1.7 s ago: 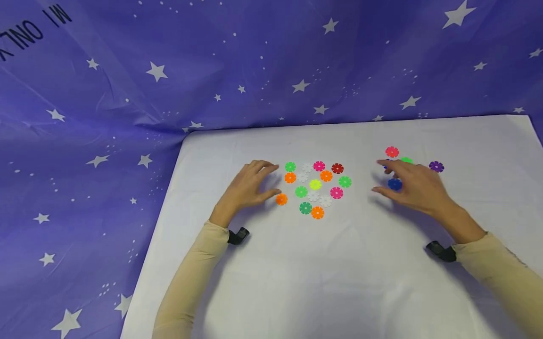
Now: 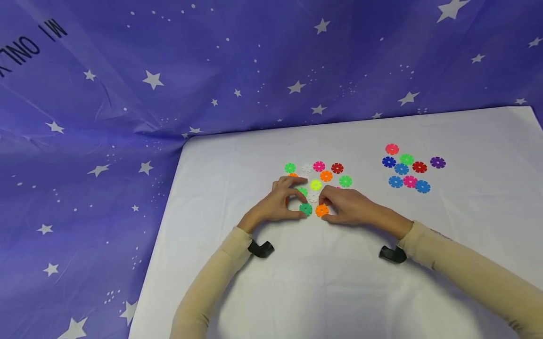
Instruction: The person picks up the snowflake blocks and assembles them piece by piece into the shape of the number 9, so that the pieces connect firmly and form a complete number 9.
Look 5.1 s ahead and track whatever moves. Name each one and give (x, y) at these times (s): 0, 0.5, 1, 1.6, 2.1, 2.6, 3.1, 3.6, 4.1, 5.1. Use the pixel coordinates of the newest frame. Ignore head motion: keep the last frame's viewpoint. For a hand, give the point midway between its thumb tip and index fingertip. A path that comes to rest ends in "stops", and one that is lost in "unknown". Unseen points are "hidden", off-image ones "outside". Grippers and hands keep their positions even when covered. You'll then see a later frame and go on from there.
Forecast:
teal green snowflake block: (305, 209) (304, 188) (309, 176) (312, 180) (310, 182) (309, 183) (302, 176) (300, 179) (300, 180) (300, 186)
orange snowflake block: (322, 211) (327, 188) (325, 178) (324, 180) (322, 183) (320, 183) (313, 180) (312, 179) (312, 182) (312, 186)
white snowflake block: (326, 202) (326, 202) (326, 202) (326, 202) (326, 202) (326, 202) (326, 202) (328, 192) (325, 183) (322, 186)
left hand: (305, 211) (303, 190) (308, 178) (312, 181) (312, 184) (312, 184) (306, 177) (309, 180) (309, 183) (312, 189)
right hand: (321, 213) (325, 192) (324, 181) (325, 182) (322, 187) (322, 185) (333, 207) (329, 196) (325, 185) (322, 187)

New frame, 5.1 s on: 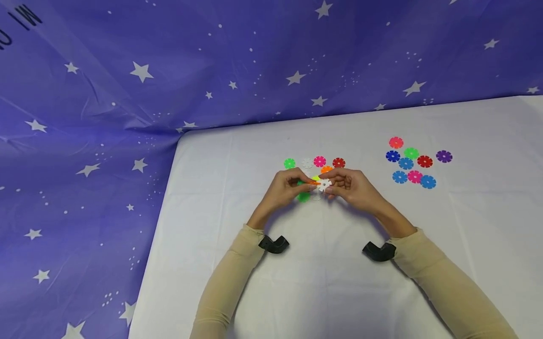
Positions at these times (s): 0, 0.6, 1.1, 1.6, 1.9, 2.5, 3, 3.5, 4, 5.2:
orange snowflake block: (312, 184) (302, 178) (303, 182) (305, 184) (305, 184) (304, 184) (303, 185) (303, 185) (299, 182) (297, 184)
white snowflake block: (323, 185) (311, 177) (310, 178) (312, 178) (313, 178) (312, 179) (311, 180) (311, 180) (306, 176) (305, 181)
pink snowflake block: (339, 190) (339, 190) (339, 189) (334, 183) (328, 180) (323, 181) (322, 180) (321, 180) (318, 177) (315, 178)
light green snowflake block: (346, 178) (346, 178) hidden hidden hidden hidden hidden hidden hidden (331, 177)
left hand: (313, 187) (305, 176) (309, 179) (312, 180) (313, 181) (311, 180) (312, 182) (312, 182) (309, 178) (311, 183)
right hand: (323, 185) (339, 186) (339, 191) (334, 184) (329, 181) (326, 182) (324, 183) (323, 185) (331, 175) (332, 178)

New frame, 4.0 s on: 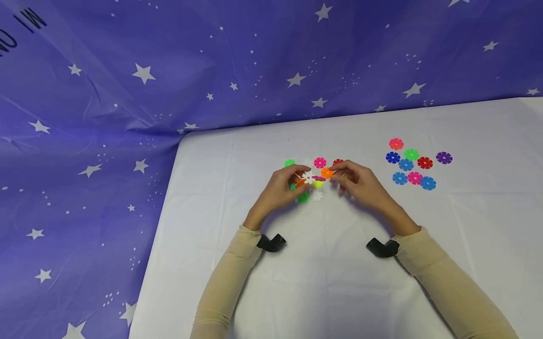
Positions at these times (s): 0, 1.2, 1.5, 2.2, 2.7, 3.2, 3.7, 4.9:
teal green snowflake block: (293, 186) hidden hidden hidden hidden hidden hidden (295, 204)
white snowflake block: (306, 177) (306, 182) (306, 182) (307, 182) (308, 183) (301, 180) (297, 182) hidden
pink snowflake block: (318, 178) (315, 179) (315, 178) (317, 178) (317, 179) (309, 177) stops
light green snowflake block: hidden (331, 178) (328, 179) (329, 178) (326, 179) (319, 176) (315, 177) (314, 176)
translucent white snowflake block: (317, 195) (317, 195) (317, 195) (317, 195) (317, 195) (317, 195) (318, 195) (326, 178)
right hand: (331, 176) (332, 179) (329, 179) (328, 179) (325, 179) (324, 181) (317, 199) (325, 180)

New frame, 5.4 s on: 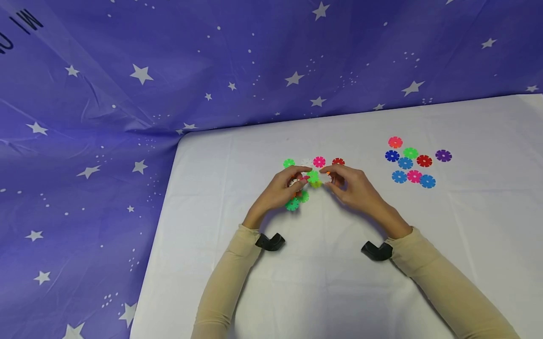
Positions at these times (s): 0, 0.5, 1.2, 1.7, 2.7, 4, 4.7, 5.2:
pink snowflake block: (305, 178) (304, 179) (302, 182) (301, 183) (300, 186) (300, 184) (289, 183) (292, 183)
light green snowflake block: (313, 176) (313, 176) (312, 179) (312, 181) (311, 183) (310, 182) (298, 178) (300, 179)
translucent white snowflake block: (325, 178) (325, 177) (322, 180) (322, 182) (321, 185) (320, 182) (308, 177) (310, 179)

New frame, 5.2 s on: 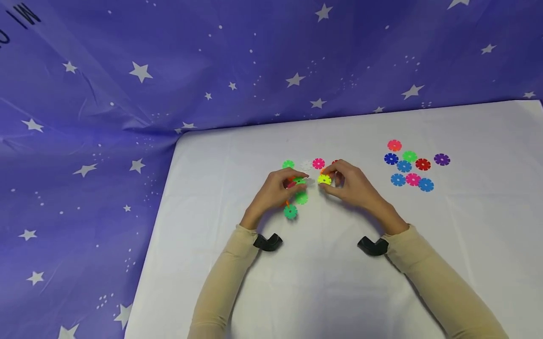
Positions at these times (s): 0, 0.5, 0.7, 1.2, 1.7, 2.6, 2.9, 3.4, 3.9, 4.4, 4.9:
teal green snowflake block: (290, 213) (295, 215) (295, 215) (296, 218) (294, 221) (292, 223) (297, 225) (301, 224) (299, 224) (294, 226) (294, 227)
orange snowflake block: (288, 202) (292, 204) (292, 205) (293, 207) (292, 210) (290, 213) (294, 215) (296, 215) (295, 215) (290, 216) (291, 216)
white snowflake block: hidden hidden (294, 198) hidden hidden hidden (290, 210) stops
yellow snowflake block: (324, 180) (322, 180) (323, 178) (323, 178) (313, 175) (315, 183) stops
dark red snowflake block: (335, 161) (335, 161) (335, 161) (335, 161) (335, 161) (340, 173) (342, 174) (326, 178) (325, 179) (324, 184) (325, 185)
right hand: (321, 182) (320, 182) (319, 180) (319, 178) (341, 167) (339, 174) (340, 175) (324, 180) (320, 185) stops

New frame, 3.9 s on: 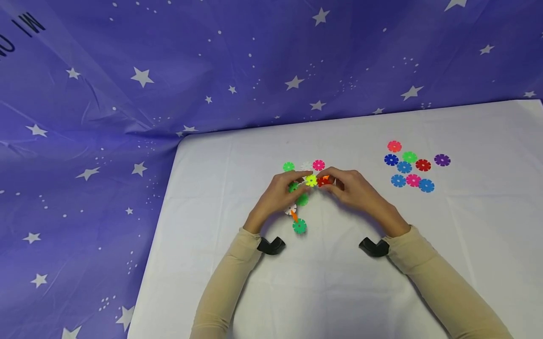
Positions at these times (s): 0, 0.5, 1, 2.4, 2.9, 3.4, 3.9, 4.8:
dark red snowflake block: (324, 181) (323, 185) (324, 186) (328, 195) stops
orange snowflake block: hidden hidden hidden (325, 177) (320, 180) (319, 181) (318, 181) (312, 177)
right hand: (320, 186) (320, 189) (320, 190) (326, 177) (325, 183) (323, 184) (322, 186) (329, 195)

